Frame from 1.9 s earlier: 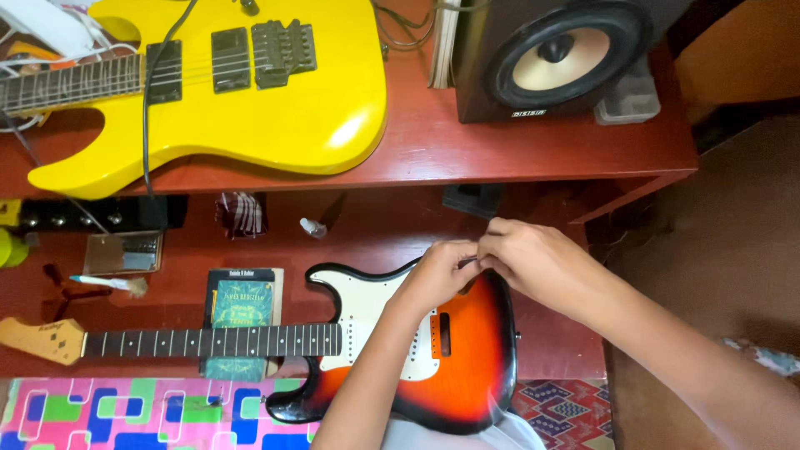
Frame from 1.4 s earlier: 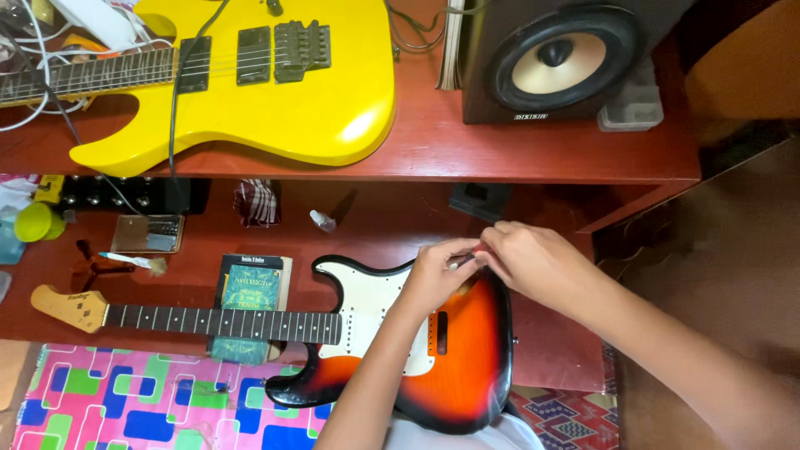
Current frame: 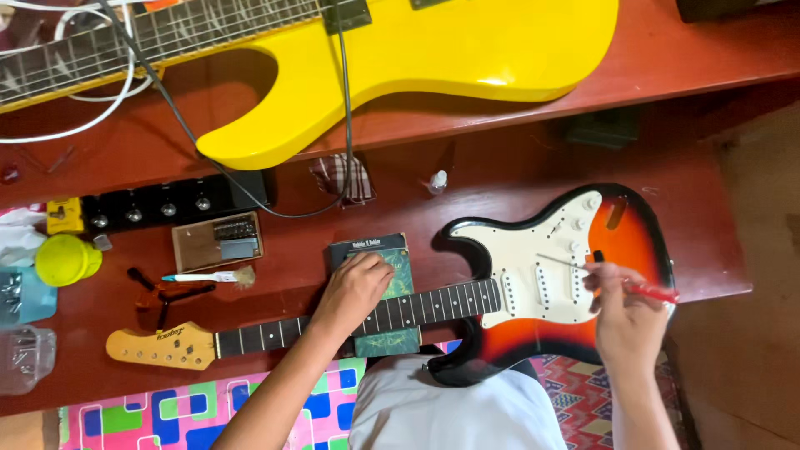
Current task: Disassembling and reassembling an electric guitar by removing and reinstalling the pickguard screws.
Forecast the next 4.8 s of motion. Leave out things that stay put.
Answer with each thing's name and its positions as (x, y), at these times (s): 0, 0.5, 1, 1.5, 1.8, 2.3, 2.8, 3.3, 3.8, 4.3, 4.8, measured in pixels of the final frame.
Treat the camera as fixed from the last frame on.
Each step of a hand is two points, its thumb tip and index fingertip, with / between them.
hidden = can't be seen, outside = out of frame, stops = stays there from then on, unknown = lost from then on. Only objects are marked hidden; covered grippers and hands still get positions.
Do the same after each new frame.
red-handled screwdriver: (615, 280) (653, 334) (680, 323) (681, 309) (676, 322) (644, 326) (680, 330) (651, 334) (640, 333) (659, 338) (653, 333)
left hand: (390, 276)/(389, 275) (522, 318)/(525, 308) (523, 283)/(520, 279) (570, 306)/(570, 300) (574, 323)/(573, 317) (581, 335)/(580, 332) (591, 328)/(588, 324) (590, 332)/(589, 326) (583, 332)/(585, 327) (692, 350)/(699, 335) (657, 357)/(659, 337)
right hand: (605, 266)/(593, 269) (648, 324)/(628, 323) (684, 320)/(667, 319) (686, 303)/(665, 309) (678, 320)/(660, 325) (651, 325)/(635, 327) (685, 332)/(665, 333) (651, 335)/(638, 336) (630, 335)/(630, 335) (642, 336)/(647, 331) (667, 346)/(687, 343)

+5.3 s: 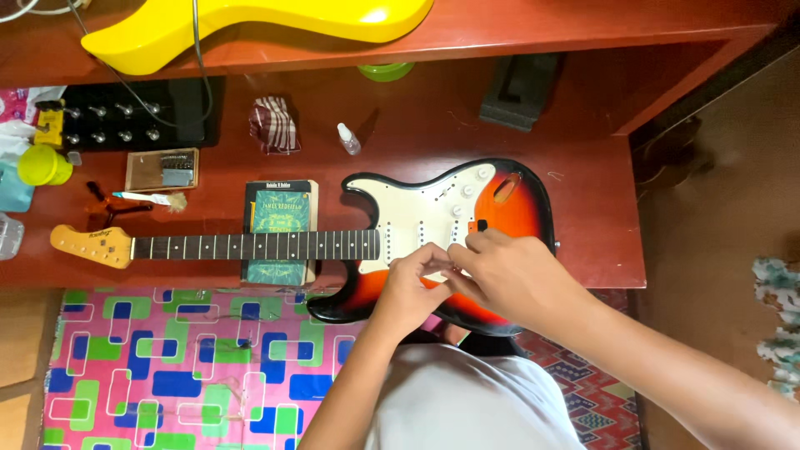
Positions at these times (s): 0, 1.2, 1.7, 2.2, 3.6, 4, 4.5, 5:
red-handled screwdriver: (448, 269) (458, 273) (474, 285) (493, 299) outside outside outside outside
left hand: (458, 282)/(454, 268) (470, 291)/(474, 275) (475, 294)/(478, 280) (481, 314)/(499, 285) outside outside outside outside
right hand: (456, 274)/(465, 267) (473, 283)/(480, 278) (474, 295)/(492, 286) (489, 303)/(527, 315) outside (20, 243)/(20, 250) (22, 246)/(25, 245) (1, 237)/(6, 242)

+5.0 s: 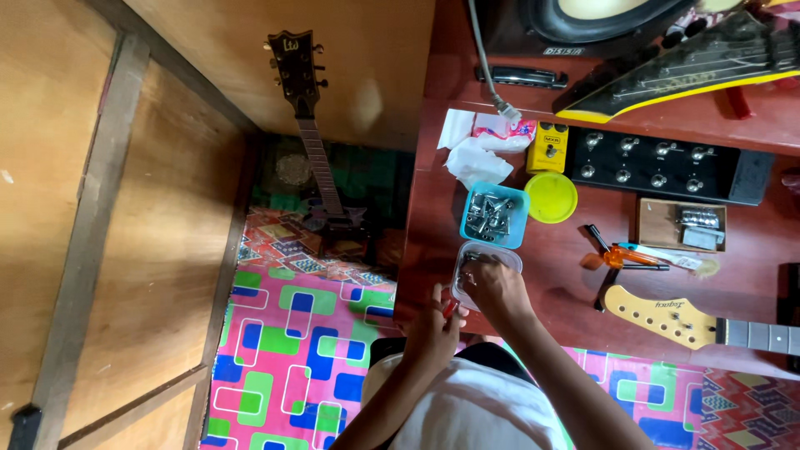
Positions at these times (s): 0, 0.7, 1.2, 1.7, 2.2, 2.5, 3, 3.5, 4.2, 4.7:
red-handled screwdriver: (450, 306) (450, 305) (451, 306) (448, 306) (448, 305) (446, 304) (396, 304) (397, 314) (400, 314) (421, 328)
bunch of small screws: hidden hidden hidden hidden hidden hidden hidden hidden (476, 278) (460, 336)
left hand: (457, 309)/(442, 283) (456, 306)/(445, 281) (454, 306)/(442, 284) (456, 307)/(450, 285) (460, 309)/(453, 285) (453, 305)/(449, 285) (407, 297)/(415, 283) (397, 281)/(406, 271) (396, 289)/(423, 253) (428, 304)/(476, 263)
right hand: (470, 275)/(468, 280) (472, 289)/(471, 281) (467, 290)/(461, 278) (463, 293)/(456, 284) (465, 281)/(460, 276) (465, 278)/(461, 274) (464, 278)/(462, 261) (468, 275)/(459, 257) (467, 280)/(474, 271) (466, 350)/(463, 334)

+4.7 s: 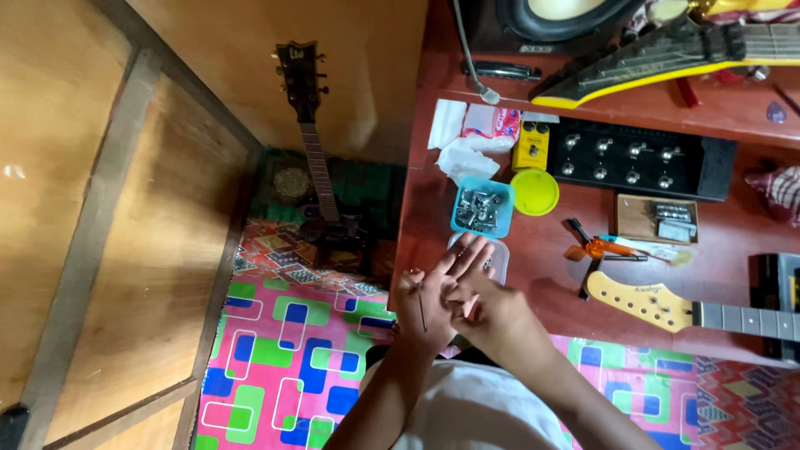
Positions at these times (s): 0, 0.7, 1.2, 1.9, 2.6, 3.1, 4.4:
red-handled screwdriver: (419, 297) (438, 310) (618, 363) outside outside (796, 304) outside
left hand: (425, 273)/(469, 237) (444, 283)/(492, 249) (631, 340)/(683, 319) outside outside/(799, 254) (797, 292)/(792, 261) outside
right hand: (460, 318)/(458, 302) (468, 328)/(468, 308) (642, 393)/(615, 361) outside outside outside outside

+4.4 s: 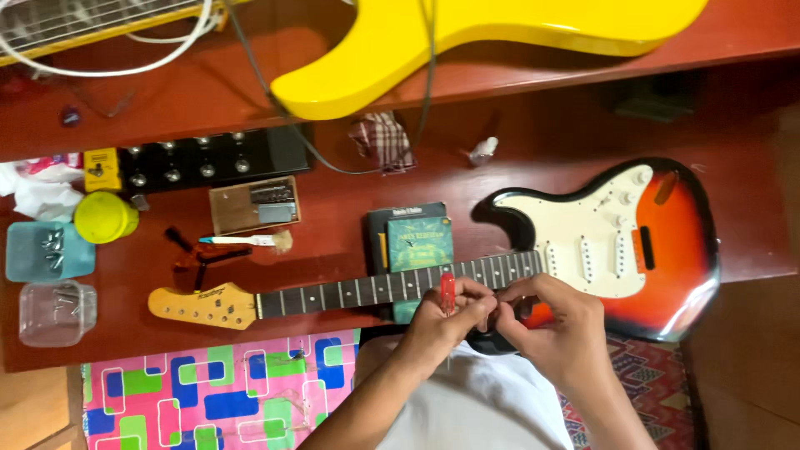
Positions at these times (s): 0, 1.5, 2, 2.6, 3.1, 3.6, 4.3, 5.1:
red-handled screwdriver: (448, 304) (532, 292) (514, 283) (510, 283) (503, 280) (501, 289) (622, 258) (607, 219)
sunburst electric guitar: (542, 262) (542, 262) (542, 262) (535, 267) (529, 270) (526, 279) (537, 281) (537, 281)
left hand: (491, 302)/(493, 305) (552, 288)/(541, 289) (525, 282)/(514, 289) (496, 299)/(496, 251) (485, 293)/(498, 255) (484, 304)/(495, 267) (623, 265)/(624, 264) (531, 225)/(533, 217)
right hand: (502, 305)/(504, 306) (567, 215)/(562, 216) (539, 204)/(542, 207) (716, 214)/(769, 197) (699, 244)/(710, 245) (689, 253)/(706, 258) (617, 258)/(594, 243) (616, 222)/(614, 213)

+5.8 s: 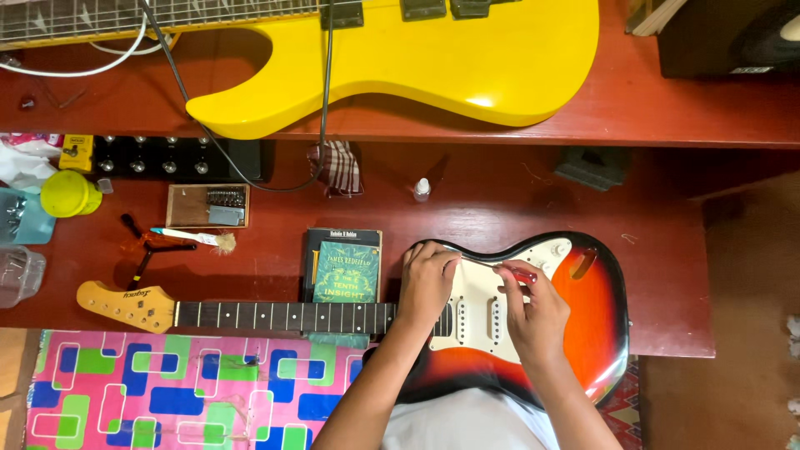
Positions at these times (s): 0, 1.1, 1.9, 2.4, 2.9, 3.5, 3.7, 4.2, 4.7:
red-handled screwdriver: (502, 269) (496, 266) (496, 250) (481, 241) (488, 240) (496, 250) (491, 247) (503, 249) (499, 277)
left hand: (457, 262)/(461, 258) (513, 271)/(515, 265) (490, 271)/(492, 242) (488, 252)/(484, 237) (483, 247)/(483, 236) (499, 268)/(507, 254) (490, 260)/(492, 245) (388, 265)/(401, 252) (347, 286)/(346, 271)
right hand: (506, 271)/(507, 262) (494, 257)/(504, 274) (498, 255)/(512, 250) (489, 256)/(495, 246) (492, 245)/(508, 237) (506, 258)/(514, 251) (497, 251)/(513, 245) (492, 245)/(514, 250) (501, 272)/(503, 276)

